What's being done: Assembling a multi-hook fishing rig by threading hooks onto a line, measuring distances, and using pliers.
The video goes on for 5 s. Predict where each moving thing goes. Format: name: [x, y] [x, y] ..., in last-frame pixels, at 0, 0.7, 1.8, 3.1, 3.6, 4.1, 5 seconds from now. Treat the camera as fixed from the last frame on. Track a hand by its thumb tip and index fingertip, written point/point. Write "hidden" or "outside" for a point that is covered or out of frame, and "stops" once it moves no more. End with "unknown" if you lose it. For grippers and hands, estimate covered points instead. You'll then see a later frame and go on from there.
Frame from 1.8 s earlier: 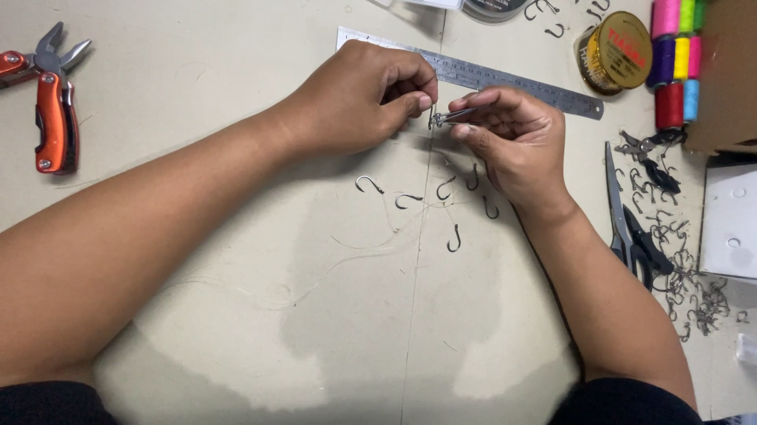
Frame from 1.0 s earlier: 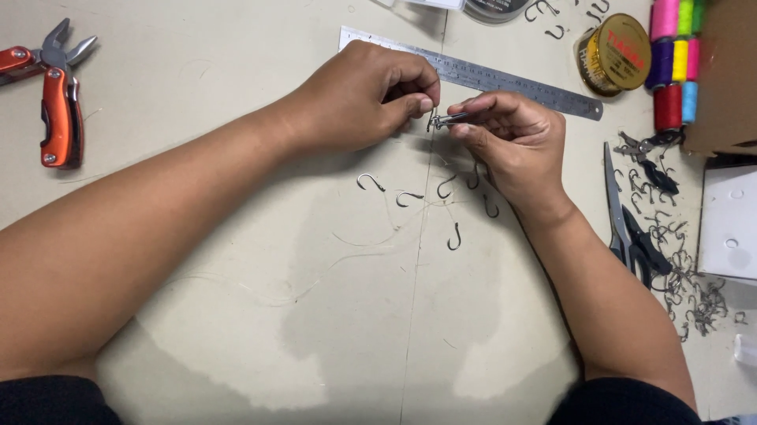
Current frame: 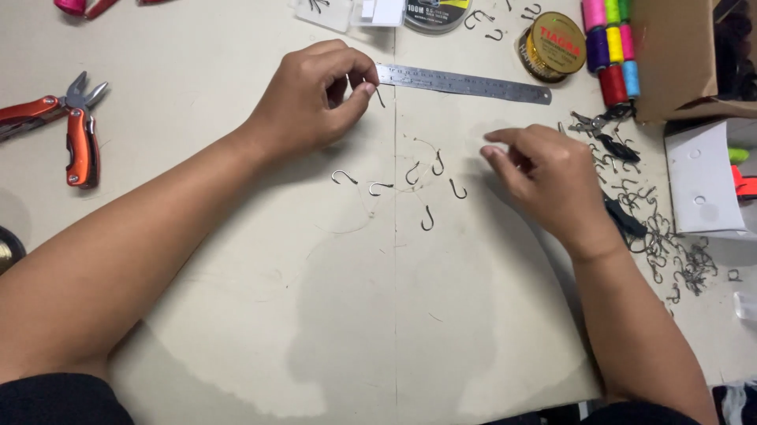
small metal nail clipper: [515, 108] [519, 152] stops
clear fishing line rig with hooks: [402, 183] [397, 175] [431, 177] [402, 159] [397, 149] [396, 151] [411, 196]
left hand: [366, 88]/[372, 89] [342, 165]/[294, 156] [224, 103]/[236, 143] [165, 63]/[184, 77] [151, 52]/[176, 66] [129, 39]/[152, 53] [235, 98]/[242, 125]
right hand: [485, 152]/[489, 139] [391, 227]/[372, 228] [578, 168]/[570, 158] [588, 154]/[581, 150] [597, 155]/[588, 151] [596, 164]/[588, 162] [573, 167]/[569, 157]

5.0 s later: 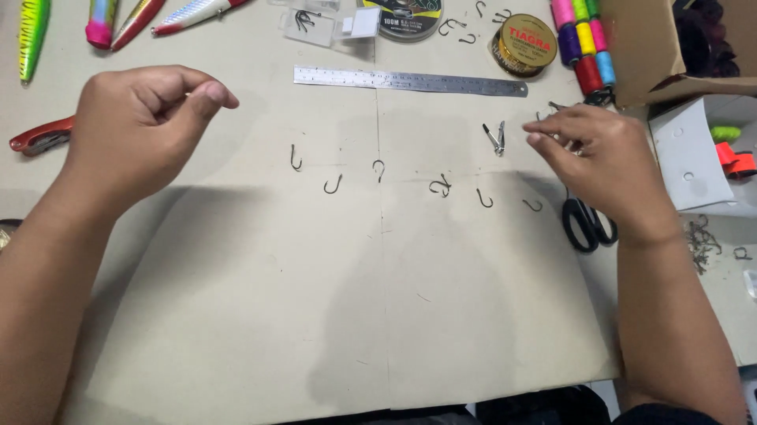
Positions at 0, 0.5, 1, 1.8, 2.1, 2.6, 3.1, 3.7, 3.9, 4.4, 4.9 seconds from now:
clear fishing line rig with hooks: [380, 169] [332, 179] [377, 161] [374, 160] [355, 161] [389, 174] [422, 173] [412, 144] stops
left hand: [218, 87]/[226, 112] [253, 69]/[265, 94] [271, 85]/[281, 105] [269, 93]/[270, 101] [263, 90]/[264, 99] [278, 97]/[276, 110] [277, 72]/[277, 86] [279, 62]/[285, 67] stops
right hand: [531, 136]/[527, 128] [314, 152]/[308, 145] [393, 134]/[391, 134] [386, 159]/[383, 159] [359, 162]/[356, 165] [403, 175]/[405, 179] [404, 104]/[404, 107] [406, 70]/[406, 79] stops

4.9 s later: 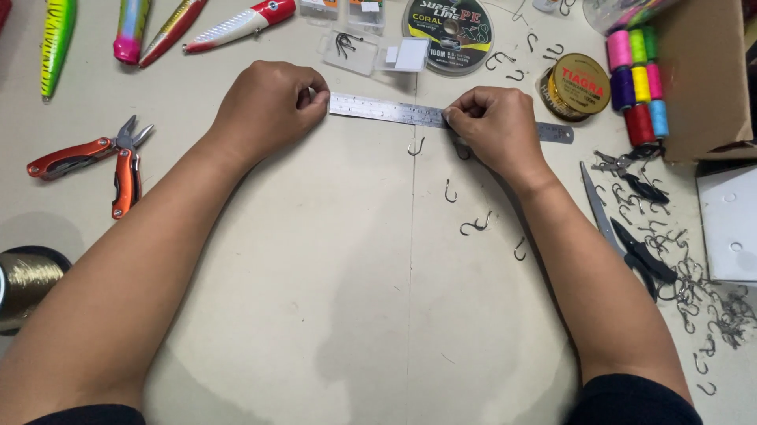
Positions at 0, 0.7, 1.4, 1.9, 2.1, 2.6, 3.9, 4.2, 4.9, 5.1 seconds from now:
clear fishing line rig with hooks: [450, 190] [448, 196] [401, 240] [398, 239] [393, 238] [391, 226] [469, 260] [494, 247] [469, 249] [470, 251]
large Tenkara spool of gold line: [26, 284] [26, 284] [26, 284] [26, 284] [26, 284] [26, 284] hidden hidden hidden [26, 300]
left hand: [316, 96]/[321, 102] [348, 101]/[345, 99] [399, 167]/[395, 168] [392, 169]/[381, 168] [391, 174]/[380, 175] [388, 163]/[426, 153] unknown
right hand: [450, 111]/[449, 123] [457, 126]/[465, 122] [421, 179]/[379, 160] [395, 173]/[384, 174] [388, 175]/[386, 180] [406, 165]/[395, 159] [598, 102]/[590, 97] [713, 41]/[720, 44] [543, 110]/[534, 109] [515, 129]/[502, 126]

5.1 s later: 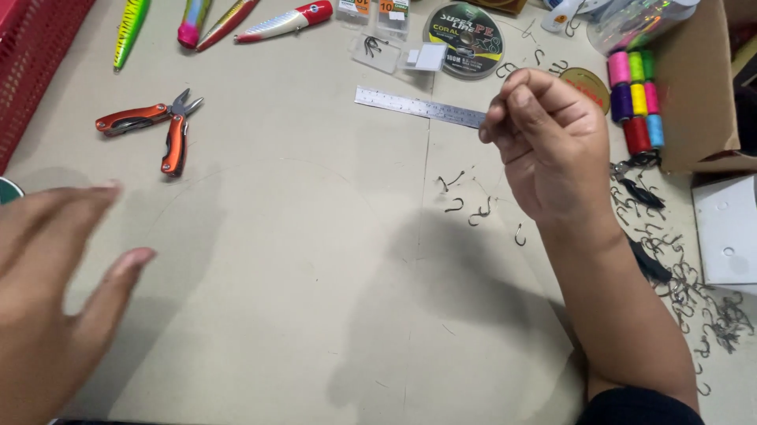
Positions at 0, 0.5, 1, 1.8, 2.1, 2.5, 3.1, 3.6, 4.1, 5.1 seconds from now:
clear fishing line rig with hooks: [473, 203] [463, 195] [446, 170] [442, 179] [441, 170] [441, 165] [436, 164] [425, 181] [449, 183] [450, 184]
left hand: [140, 245]/[111, 194] [466, 124]/[485, 106] [471, 122]/[480, 121] [468, 136]/[474, 136] [459, 119]/[457, 138] [448, 120]/[446, 134] [437, 111]/[432, 134] [435, 109]/[428, 132] [439, 139]/[436, 130] [442, 125]/[448, 125]
right hand: [515, 93]/[504, 93] [484, 120]/[475, 112] [482, 117]/[469, 112] [476, 120]/[463, 121] [487, 115]/[473, 118] [487, 126]/[474, 123] [489, 130]/[477, 127] [453, 136]/[461, 118] [450, 131]/[444, 131] [463, 124]/[458, 116]

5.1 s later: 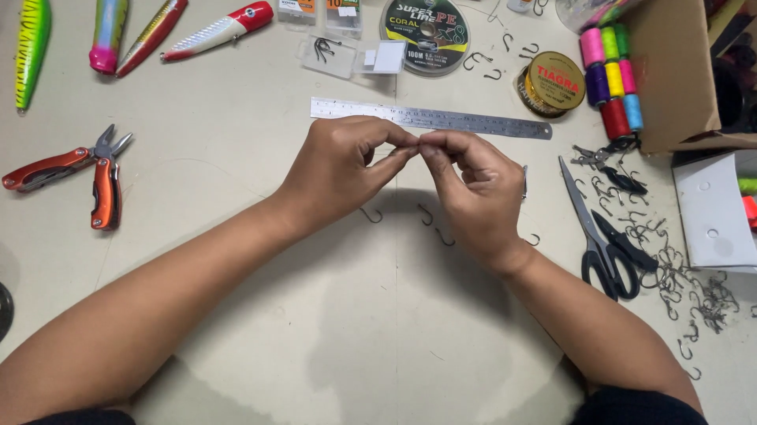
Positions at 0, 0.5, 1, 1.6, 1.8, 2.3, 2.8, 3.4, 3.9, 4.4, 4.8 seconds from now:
clear fishing line rig with hooks: [421, 213] [373, 212] [423, 214] [407, 211] [405, 210] [397, 210] [395, 213] [392, 215] [377, 201] stops
left hand: [406, 147]/[412, 147] [417, 131]/[418, 116] [413, 126]/[409, 146] [404, 148]/[407, 158] [396, 150]/[398, 157] [406, 152]/[405, 150] [414, 152]/[403, 153] [392, 151]/[399, 156] [399, 165]/[410, 171] [402, 156]/[418, 159] [398, 160]/[410, 170]
right hand: [429, 145]/[423, 137] [418, 187]/[461, 116] [437, 153]/[461, 106] [423, 146]/[414, 135] [424, 144]/[415, 136] [429, 138]/[417, 133] [430, 143]/[418, 130] [420, 151]/[447, 125] [425, 159]/[454, 138] [432, 154]/[459, 144] [426, 162]/[453, 147]

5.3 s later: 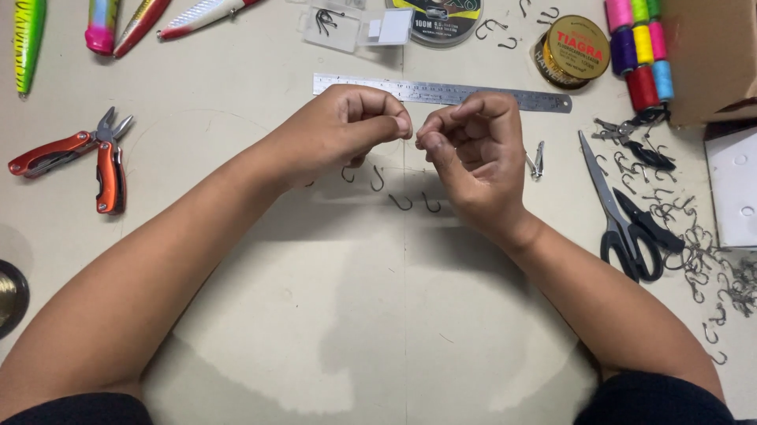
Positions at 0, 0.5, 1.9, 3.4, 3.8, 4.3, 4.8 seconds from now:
left hand: [402, 127]/[417, 137] [404, 141]/[411, 154] [403, 148]/[411, 166] [407, 125]/[407, 141] [405, 128]/[412, 145] [412, 131]/[416, 148] [411, 123]/[420, 140]
right hand: [431, 138]/[458, 115] [426, 134]/[450, 108] [422, 143]/[420, 138] [429, 134]/[427, 115] [419, 135]/[415, 116] [425, 139]/[422, 143] [427, 131]/[423, 116]

